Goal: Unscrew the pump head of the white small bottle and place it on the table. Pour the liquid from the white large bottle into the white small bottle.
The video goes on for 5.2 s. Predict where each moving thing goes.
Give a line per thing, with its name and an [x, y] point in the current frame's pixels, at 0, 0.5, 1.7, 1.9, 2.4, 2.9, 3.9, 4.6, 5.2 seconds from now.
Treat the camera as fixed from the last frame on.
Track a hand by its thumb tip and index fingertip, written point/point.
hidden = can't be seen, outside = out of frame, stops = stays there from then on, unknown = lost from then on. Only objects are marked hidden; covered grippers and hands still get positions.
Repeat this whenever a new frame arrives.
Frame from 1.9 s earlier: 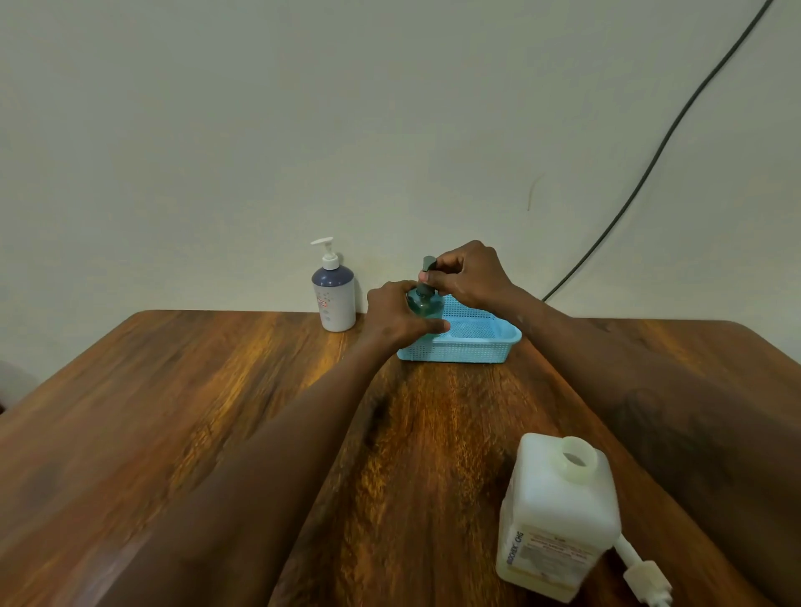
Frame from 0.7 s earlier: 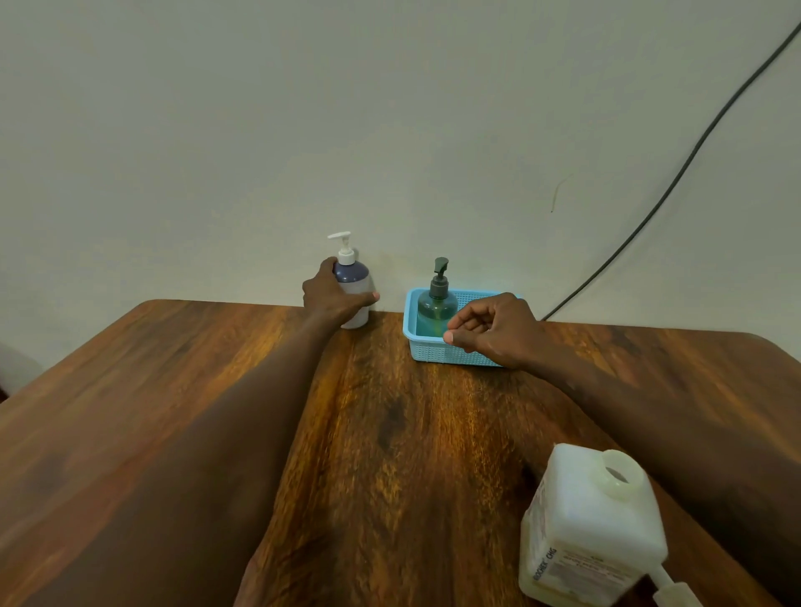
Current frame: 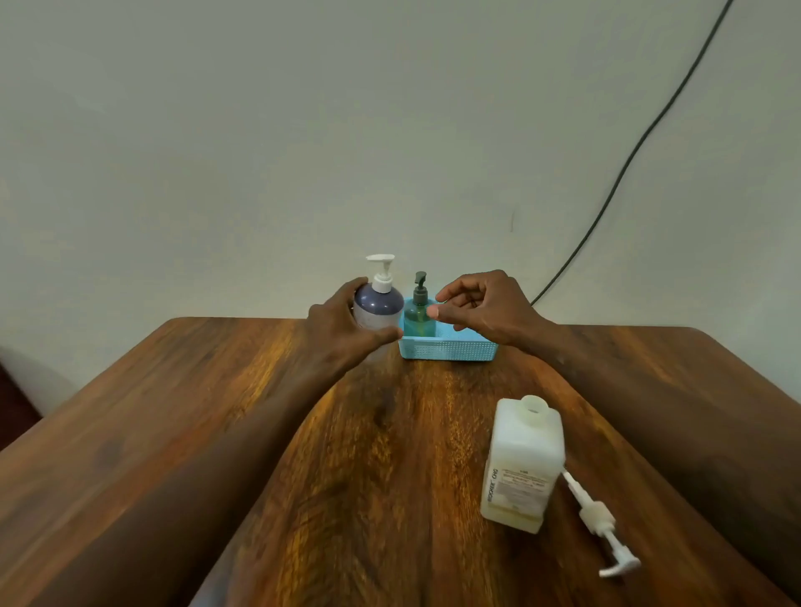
small white bottle with purple top: [378, 315] [439, 352] [390, 532] [386, 525] [330, 524] [292, 497] [354, 498] [436, 462] [436, 486]
small white pump head: [382, 278] [464, 296] [429, 438] [443, 453] [418, 472] [435, 502] [421, 570] stops
large white rectangular bottle: [523, 463] [523, 463] [523, 463] [523, 463] [523, 463] [523, 463] [523, 463] [517, 459] [538, 398]
left hand: [407, 330]/[370, 281] [470, 377]/[432, 296] [421, 556]/[407, 445] [414, 566]/[405, 448] [350, 566]/[349, 448] [326, 508]/[290, 433] [377, 519]/[345, 425] [468, 486]/[431, 392] [475, 516]/[436, 401]
right hand: [432, 309]/[440, 300] [445, 310]/[463, 302] [387, 467]/[412, 388] [383, 471]/[405, 424] [403, 487]/[395, 427] [425, 498]/[432, 477] [464, 489]/[481, 491] [494, 470]/[529, 399] [487, 432]/[512, 364]

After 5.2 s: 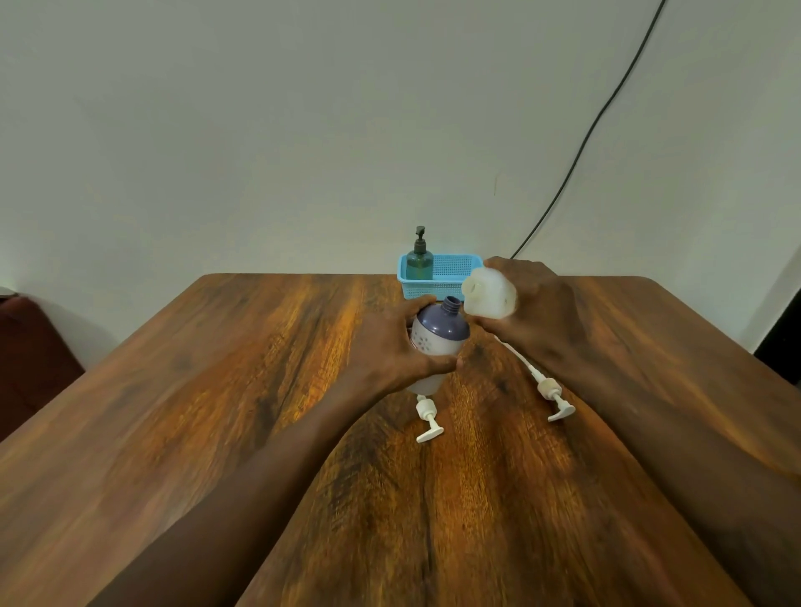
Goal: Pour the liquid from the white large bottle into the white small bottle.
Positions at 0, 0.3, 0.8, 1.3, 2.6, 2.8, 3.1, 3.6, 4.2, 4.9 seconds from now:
small white bottle with purple top: [437, 344] [437, 344] [438, 345] [439, 348] [437, 352] [437, 353] [437, 354] [437, 357] stops
large white rectangular bottle: [507, 298] [513, 294] [523, 283] [523, 277] [523, 270] [522, 270] [522, 269] [520, 267] [517, 265] [516, 260]
right hand: [470, 309]/[487, 269] [478, 309]/[490, 262] [491, 308]/[488, 260] [495, 308]/[485, 261] [497, 305]/[485, 257] [498, 306]/[483, 259] [498, 307]/[483, 260] [500, 307]/[478, 265] [504, 304]/[474, 268] [496, 300]/[466, 271]

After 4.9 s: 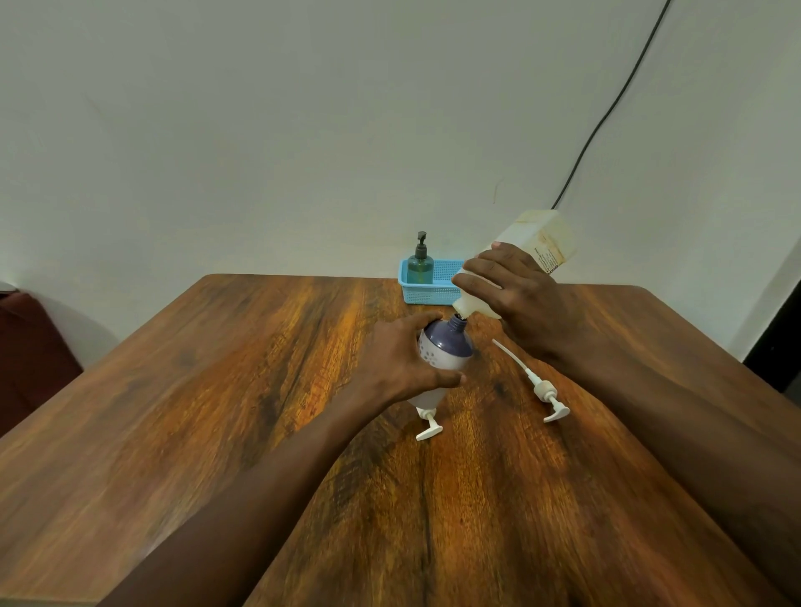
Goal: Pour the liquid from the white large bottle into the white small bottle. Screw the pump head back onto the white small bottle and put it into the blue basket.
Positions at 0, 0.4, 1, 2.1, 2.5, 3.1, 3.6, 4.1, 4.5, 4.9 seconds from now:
small white bottle with purple top: [439, 360] [439, 362] [431, 356] [376, 365] [350, 373] [359, 378] [376, 377] [380, 375] [393, 361] [403, 363]
small white pump head: [427, 413] [427, 413] [427, 413] [427, 413] [420, 414] [417, 265] [418, 269] [438, 251] [400, 303] [418, 302]
large white rectangular bottle: [517, 263] [514, 260] [496, 333] [486, 363] stops
left hand: [467, 371]/[442, 310] [467, 371]/[442, 311] [453, 369]/[433, 312] [398, 374]/[374, 318] [369, 382]/[345, 325] [382, 387]/[356, 329] [398, 386]/[371, 325] [405, 382]/[379, 321] [417, 365]/[388, 303] [430, 364]/[406, 313]
right hand: [496, 303]/[468, 275] [489, 299]/[460, 276] [468, 339]/[488, 289] [430, 370]/[415, 350] [428, 410]/[397, 407] [420, 278]/[417, 251] [422, 282]/[415, 258] [438, 265]/[434, 242] [404, 319]/[396, 286] [390, 315]/[425, 305]

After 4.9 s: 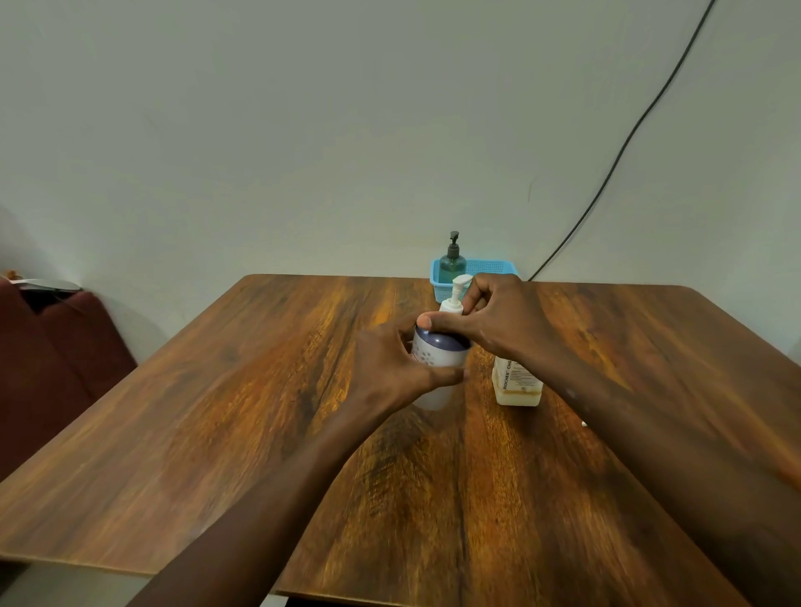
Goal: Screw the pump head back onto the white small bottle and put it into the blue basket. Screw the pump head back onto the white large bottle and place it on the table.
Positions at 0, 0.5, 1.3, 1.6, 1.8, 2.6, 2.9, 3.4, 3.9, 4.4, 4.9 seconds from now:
small white bottle with purple top: [438, 362] [452, 356] [455, 349] [461, 349] [461, 337] [476, 283] [501, 237] [506, 237] [504, 259] [504, 261] [512, 263]
small white pump head: [454, 302] [470, 296] [467, 290] [467, 284] [467, 277] [485, 229] [515, 196] [517, 206] [507, 235] [506, 243] [506, 243]
left hand: [465, 364]/[441, 312] [479, 360]/[454, 309] [483, 354]/[456, 295] [490, 346]/[454, 299] [493, 333]/[457, 294] [504, 284]/[475, 243] [526, 247]/[499, 215] [523, 234]/[508, 225] [514, 259]/[502, 259] [511, 272]/[492, 258] [532, 293]/[513, 284]
right hand: [426, 315]/[460, 305] [434, 307]/[467, 273] [460, 305]/[465, 264] [448, 297]/[469, 261] [454, 286]/[475, 252] [473, 244]/[484, 217] [500, 210]/[510, 189] [505, 217]/[514, 205] [496, 246]/[503, 240] [509, 263]/[519, 250] [558, 325]/[552, 317]

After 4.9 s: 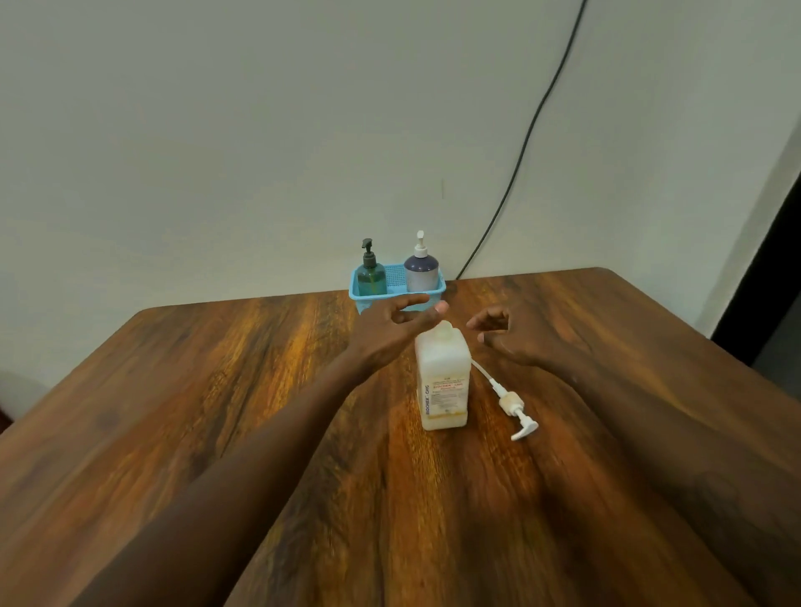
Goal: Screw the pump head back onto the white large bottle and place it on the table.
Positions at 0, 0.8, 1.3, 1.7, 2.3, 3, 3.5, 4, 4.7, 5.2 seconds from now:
large white rectangular bottle: [443, 375] [401, 369] [376, 377] [380, 377] [411, 350] [417, 358] [406, 358] stops
long white pump head: [511, 403] [474, 351] [465, 240] [467, 234] [413, 268] [425, 274] [418, 280] [425, 283] [414, 277] [418, 281]
left hand: [442, 306]/[426, 295] [415, 374]/[382, 322] [390, 382]/[359, 326] [394, 383]/[362, 322] [430, 347]/[392, 291] [439, 345]/[403, 300] [432, 344]/[397, 300] [438, 347]/[402, 306] [429, 343]/[397, 299] [431, 348]/[397, 306]
right hand: [477, 334]/[471, 325] [475, 362]/[462, 344] [472, 231]/[466, 226] [469, 226]/[464, 227] [405, 282]/[405, 263] [404, 270]/[420, 271] [412, 295]/[413, 276] [387, 295]/[426, 285] [389, 287]/[396, 268] [377, 295]/[422, 284]

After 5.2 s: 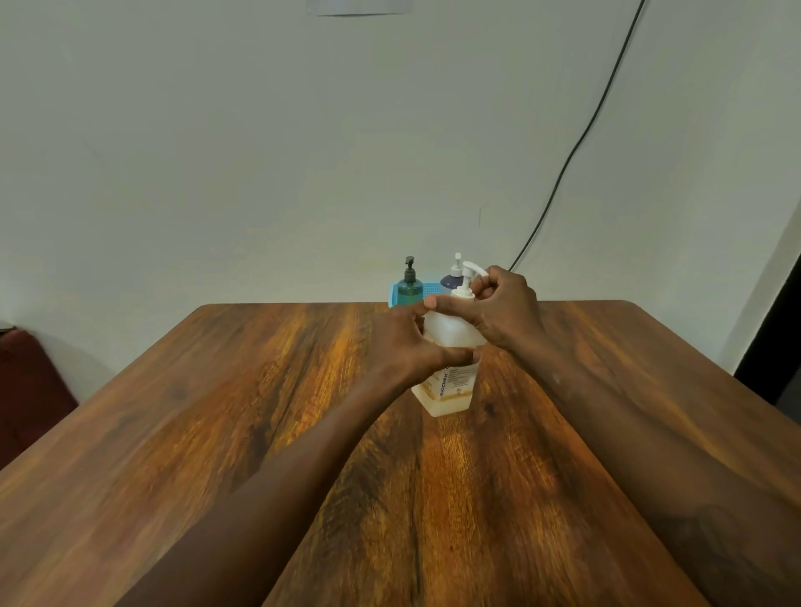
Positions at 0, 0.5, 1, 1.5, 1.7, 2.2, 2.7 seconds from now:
large white rectangular bottle: [449, 358] [441, 352] [450, 360] [462, 355] [476, 338] [527, 270] [534, 270]
long white pump head: [463, 290] [449, 283] [456, 284] [476, 286] [479, 275] [535, 231] [538, 242]
left hand: [472, 345]/[444, 310] [464, 340]/[435, 301] [468, 346]/[448, 309] [473, 341]/[458, 305] [491, 322]/[467, 286] [537, 260]/[521, 242] [539, 266]/[526, 253]
right hand: [432, 297]/[468, 292] [434, 298]/[453, 282] [437, 282]/[453, 254] [454, 288]/[461, 279] [466, 283]/[477, 257] [527, 238]/[535, 230] [532, 247]/[540, 243]

